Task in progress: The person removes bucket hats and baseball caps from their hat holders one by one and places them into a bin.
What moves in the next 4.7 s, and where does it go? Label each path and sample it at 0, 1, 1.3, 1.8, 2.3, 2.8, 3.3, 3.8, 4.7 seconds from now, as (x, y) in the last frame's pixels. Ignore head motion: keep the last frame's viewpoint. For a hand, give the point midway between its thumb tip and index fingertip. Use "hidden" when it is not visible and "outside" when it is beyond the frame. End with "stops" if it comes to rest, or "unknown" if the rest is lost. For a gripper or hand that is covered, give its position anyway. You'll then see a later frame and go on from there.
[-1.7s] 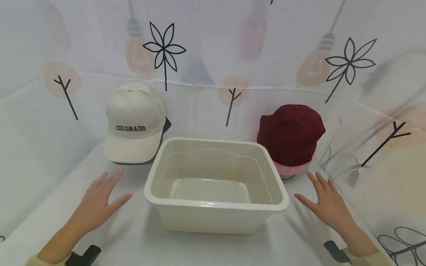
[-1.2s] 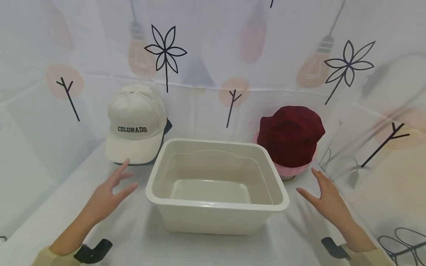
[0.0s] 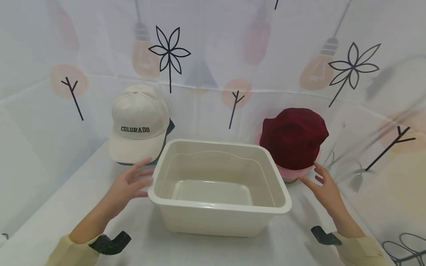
right hand: (316, 170) (323, 152) (325, 148) (328, 142) (327, 135) (323, 133) (320, 134) (319, 134) (327, 120)

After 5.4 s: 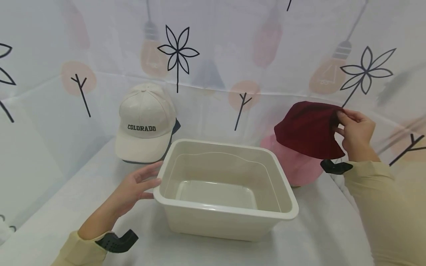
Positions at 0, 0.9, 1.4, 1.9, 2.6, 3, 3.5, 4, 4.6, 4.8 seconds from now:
dark red bucket hat: (310, 130) (308, 119) (297, 123) (284, 133) (255, 150) (231, 161) (213, 169) (207, 175) (200, 184) (203, 185)
right hand: (347, 109) (349, 97) (337, 95) (324, 103) (286, 117) (261, 132) (236, 153) (220, 171) (213, 181) (217, 173)

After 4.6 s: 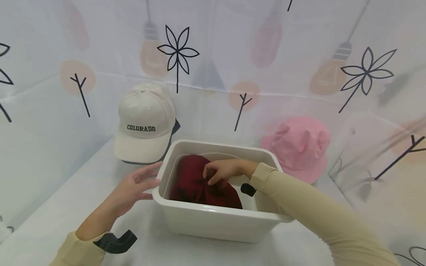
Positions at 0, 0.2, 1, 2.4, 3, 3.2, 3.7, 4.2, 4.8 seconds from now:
right hand: (212, 182) (216, 174) (246, 168) (310, 167) (325, 155) (326, 151) (324, 140) (322, 140) (334, 135)

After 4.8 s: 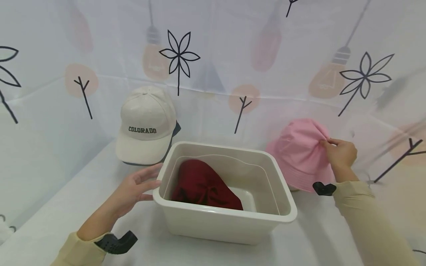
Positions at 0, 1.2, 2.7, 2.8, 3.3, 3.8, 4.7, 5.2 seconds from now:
pink bucket hat: (300, 154) (305, 125) (236, 149) (231, 155) (219, 174) (210, 177) (202, 186) (203, 186)
right hand: (333, 138) (345, 105) (270, 124) (264, 131) (242, 150) (225, 158) (224, 199) (212, 176)

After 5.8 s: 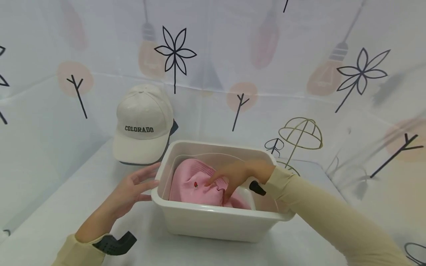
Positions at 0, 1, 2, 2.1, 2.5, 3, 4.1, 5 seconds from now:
left hand: (165, 173) (164, 173) (164, 173) (164, 173) (164, 172) (160, 172) (133, 145) (125, 117)
right hand: (219, 195) (269, 166) (291, 176) (289, 177) stops

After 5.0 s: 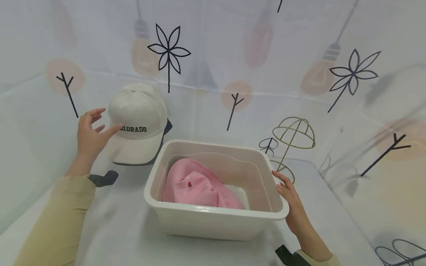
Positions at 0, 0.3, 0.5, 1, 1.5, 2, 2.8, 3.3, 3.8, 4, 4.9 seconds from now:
white Colorado baseball cap: (138, 123) (138, 123) (138, 123) (137, 124) (138, 123) (138, 117) (135, 100) (148, 94) (165, 101) (174, 106) (218, 142)
left hand: (117, 116) (120, 113) (123, 113) (133, 113) (133, 114) (130, 109) (123, 94) (133, 92) (148, 99) (156, 105) (199, 138)

